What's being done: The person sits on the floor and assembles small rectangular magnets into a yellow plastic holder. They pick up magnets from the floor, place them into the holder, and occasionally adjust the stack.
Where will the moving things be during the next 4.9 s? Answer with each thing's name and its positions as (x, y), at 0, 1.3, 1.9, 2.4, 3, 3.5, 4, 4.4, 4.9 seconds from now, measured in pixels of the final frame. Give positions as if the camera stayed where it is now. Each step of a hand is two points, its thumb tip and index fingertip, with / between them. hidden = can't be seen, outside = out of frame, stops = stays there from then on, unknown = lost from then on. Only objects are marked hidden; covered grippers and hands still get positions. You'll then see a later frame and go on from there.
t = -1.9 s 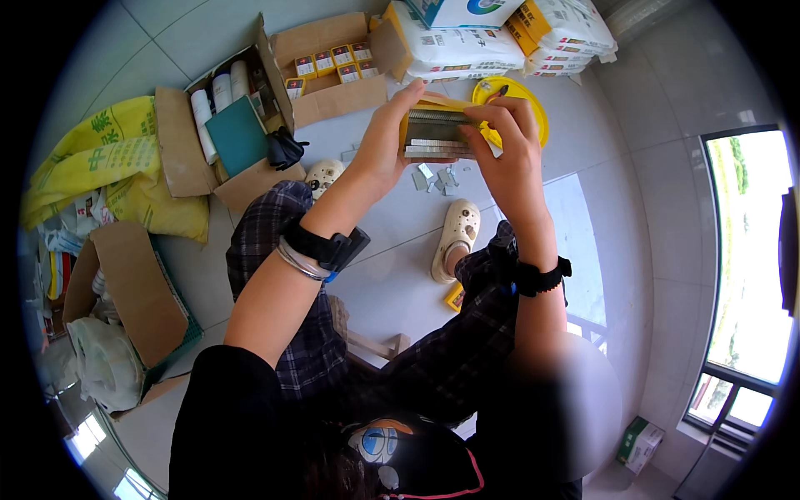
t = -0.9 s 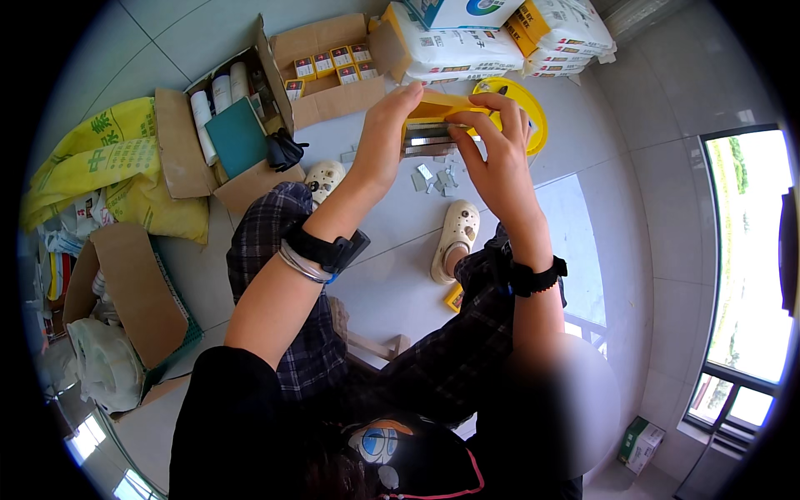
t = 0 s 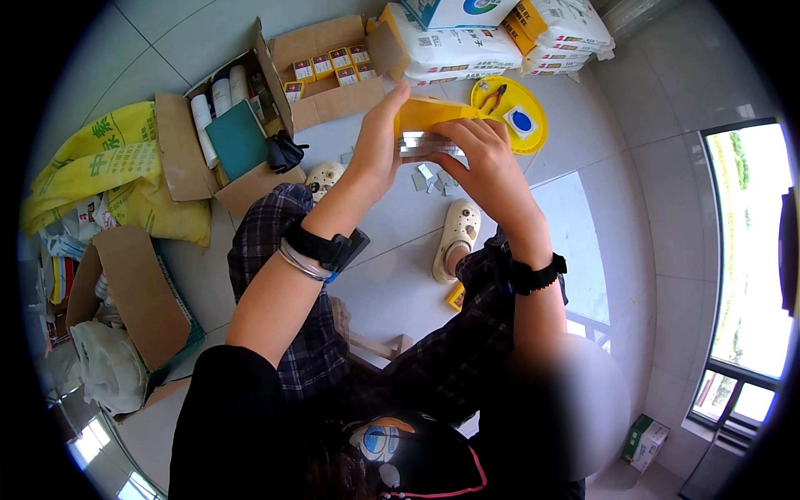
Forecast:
yellow plastic box: (432, 120) (433, 154) (452, 162) (451, 164) (440, 125) (413, 122) (406, 120) (404, 90) (398, 73)
stack of silver metal strips: (430, 145) (454, 138) (466, 136) (461, 132) (453, 104) (440, 122) (429, 111) (427, 86) (421, 69)
left hand: (400, 80)/(427, 92) (422, 93)/(445, 119) (455, 135)/(458, 125) (434, 138)/(448, 128) (401, 82)/(445, 92) (386, 77)/(435, 89) (377, 76)/(424, 83) (402, 22)/(427, 39) (365, 1)/(393, 14)
right hand: (433, 160)/(434, 133) (457, 153)/(460, 128) (463, 147)/(469, 124) (462, 144)/(461, 124) (456, 117)/(461, 107) (467, 108)/(466, 90) (434, 122)/(434, 95) (464, 105)/(463, 86) (466, 163)/(464, 151)

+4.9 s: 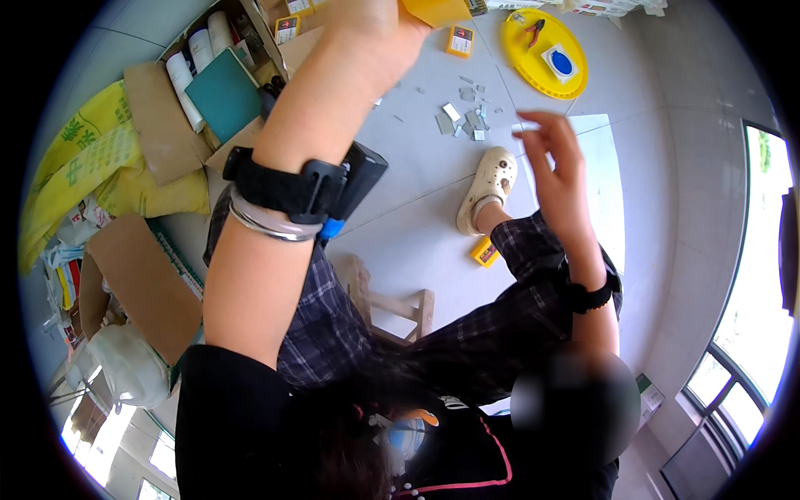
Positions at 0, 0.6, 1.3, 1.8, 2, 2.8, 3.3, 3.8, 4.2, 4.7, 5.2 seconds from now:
yellow plastic box: (436, 9) (277, 34) (356, 18) (487, 18) (522, 51) (535, 64) (448, 9) (288, 66) (276, 88) (283, 89) (348, 44)
stack of silver metal strips: (475, 6) (307, 20) (389, 10) (522, 27) (544, 62) (566, 77) (478, 12) (319, 56) (306, 74) (314, 76) (379, 33)
silver metal strip: hidden (383, 88) (473, 61) (638, 53) (610, 81) (539, 79) hidden hidden hidden hidden hidden
left hand: outside outside outside outside outside/(541, 20) (549, 7)/(558, 29) outside (257, 19)/(311, 29) (229, 52)/(299, 52) (230, 69)/(304, 59) outside/(379, 10)
right hand: (521, 135)/(518, 117) (384, 103)/(395, 107) (390, 104)/(398, 109) (669, 64)/(669, 69) (642, 75)/(643, 75) (546, 49)/(570, 34) (532, 62)/(534, 64) (409, 104)/(405, 97) (380, 93)/(393, 104) (378, 93)/(396, 96) (402, 152)/(406, 150)

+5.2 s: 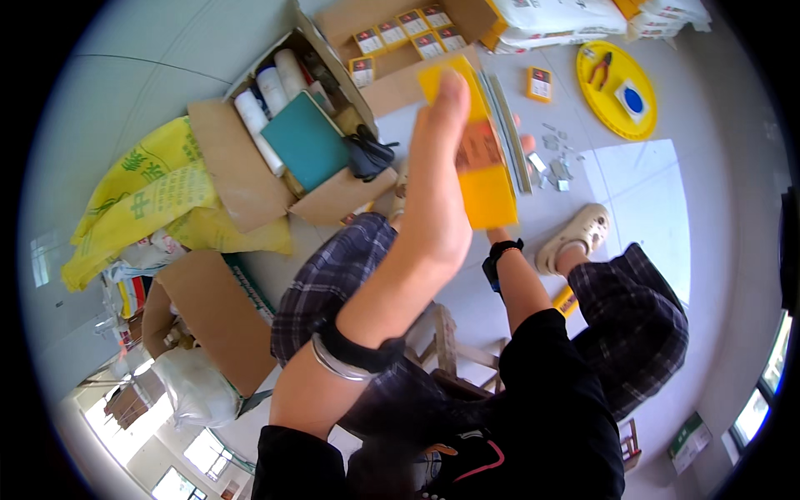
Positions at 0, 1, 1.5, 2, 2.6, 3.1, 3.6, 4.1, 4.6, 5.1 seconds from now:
yellow plastic box: (475, 144) (608, 169) (611, 171) (620, 160) (579, 124) (594, 146) (590, 143) (599, 150) stops
stack of silver metal strips: (508, 134) hidden hidden hidden (606, 133) hidden hidden hidden hidden hidden
silver metal strip: hidden hidden (490, 244) (490, 244) (667, 139) (576, 108) (578, 119) (577, 122) (560, 117) (562, 116)
left hand: (435, 75)/(496, 93) (585, 93)/(615, 99) (596, 113)/(595, 125) (608, 100)/(599, 134) (572, 55)/(595, 79) (597, 76)/(626, 91) (582, 74)/(609, 84) (623, 91)/(611, 94) (615, 84)/(627, 110) (606, 87)/(619, 108)
right hand: (485, 199)/(489, 196) (485, 252)/(498, 241) (486, 245)/(495, 240) (512, 198)/(517, 197) (696, 138)/(691, 133) (634, 148)/(631, 146) (640, 163)/(640, 163) (628, 153)/(624, 147) (607, 147)/(610, 129) (621, 148)/(620, 130)

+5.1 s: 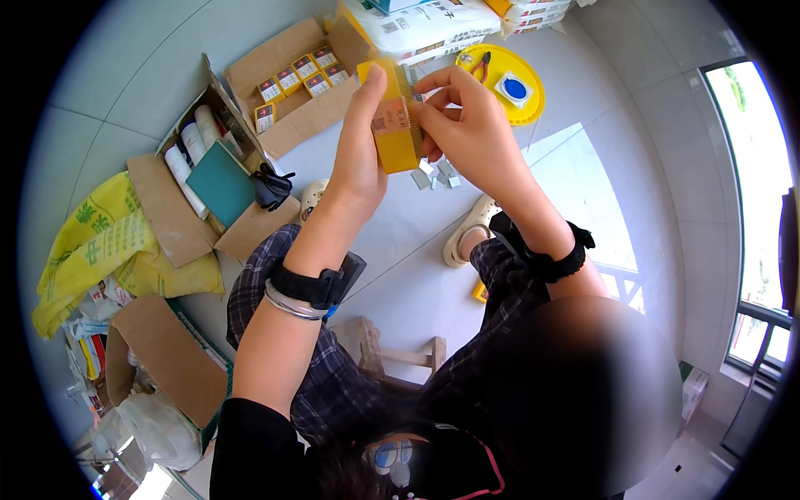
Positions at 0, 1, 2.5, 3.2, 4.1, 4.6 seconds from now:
yellow plastic box: (394, 116) (374, 116) (379, 106) (402, 98) (417, 88) (410, 93)
stack of silver metal strips: hidden (400, 94) (407, 102) (430, 92) (443, 80) (435, 81)
silver metal strip: (412, 112) (399, 130) (439, 112) hidden (466, 52) (455, 50)
left hand: (366, 66)/(410, 79) (331, 65)/(400, 61) (341, 60)/(386, 59) (408, 111)/(402, 76) (419, 88)/(395, 55) (404, 89)/(382, 79)
right hand: (414, 107)/(419, 96) (396, 119)/(420, 106) (445, 79)/(430, 93) (414, 115)/(438, 100) (428, 92)/(454, 71) (429, 98)/(446, 70)

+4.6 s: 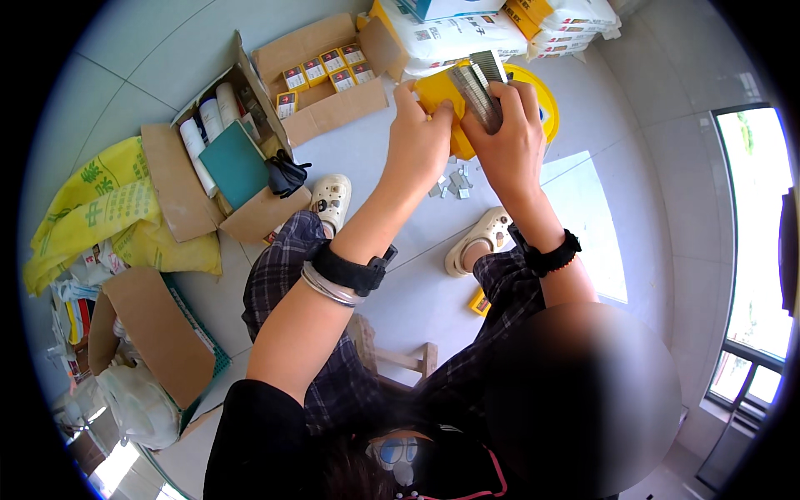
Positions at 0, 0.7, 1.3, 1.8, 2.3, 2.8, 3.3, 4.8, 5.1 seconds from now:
yellow plastic box: (450, 105) (454, 108) (452, 91) (456, 88) (472, 97) (449, 103) (449, 107) (447, 107) (438, 102)
stack of silver metal strips: (476, 97) (478, 100) (444, 119) (442, 115) (470, 89) (470, 100) (474, 92) (472, 104) (470, 102)
left hand: (445, 101)/(422, 87) (448, 74)/(440, 76) (424, 66)/(448, 65) (409, 62)/(443, 64) (433, 61)/(458, 58) (434, 57)/(438, 47) (438, 67)/(433, 43) (449, 70)/(439, 39) (424, 56)/(444, 51)
right hand: (468, 113)/(488, 89) (462, 118)/(481, 93) (474, 118)/(465, 86) (454, 127)/(458, 92) (469, 108)/(487, 74) (469, 110)/(484, 77) (454, 119)/(477, 74) (451, 111)/(462, 86) (461, 104)/(472, 91)

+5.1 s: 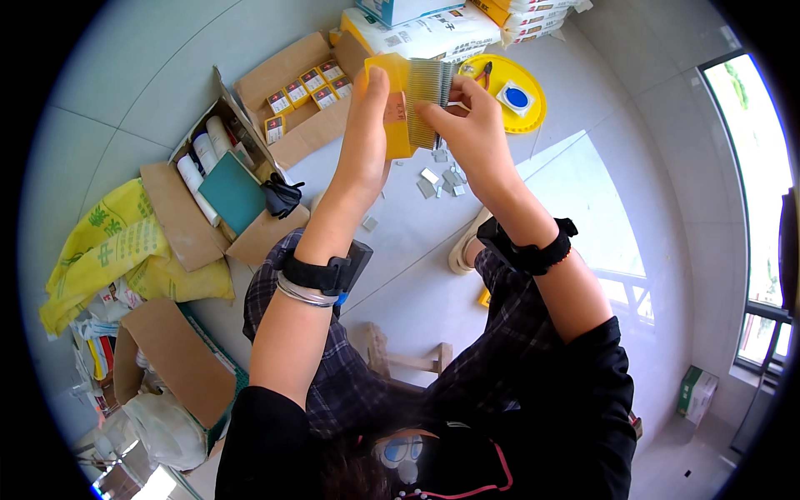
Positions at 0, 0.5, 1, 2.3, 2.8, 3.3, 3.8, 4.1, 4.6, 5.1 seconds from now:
yellow plastic box: (394, 106) (378, 101) (367, 85) (410, 111) (421, 118) (425, 118) (417, 116) (420, 113) (411, 116) (411, 119)
stack of silver metal strips: (430, 100) (432, 96) (485, 94) (480, 86) (439, 99) (443, 100) (440, 104) (443, 102) (433, 106) (433, 115)
left hand: (367, 66)/(395, 56) (346, 67)/(381, 67) (321, 65)/(390, 45) (389, 95)/(372, 76) (411, 107)/(386, 76) (421, 110)/(400, 78) (424, 101)/(410, 80) (421, 100)/(419, 79) (408, 95)/(410, 82) (414, 102)/(409, 90)
right hand: (419, 103)/(432, 88) (431, 96)/(437, 80) (490, 78)/(481, 77) (475, 70)/(473, 62) (422, 112)/(445, 84) (432, 104)/(456, 76) (421, 104)/(442, 83) (424, 102)/(446, 78) (417, 107)/(441, 63) (425, 110)/(424, 93)

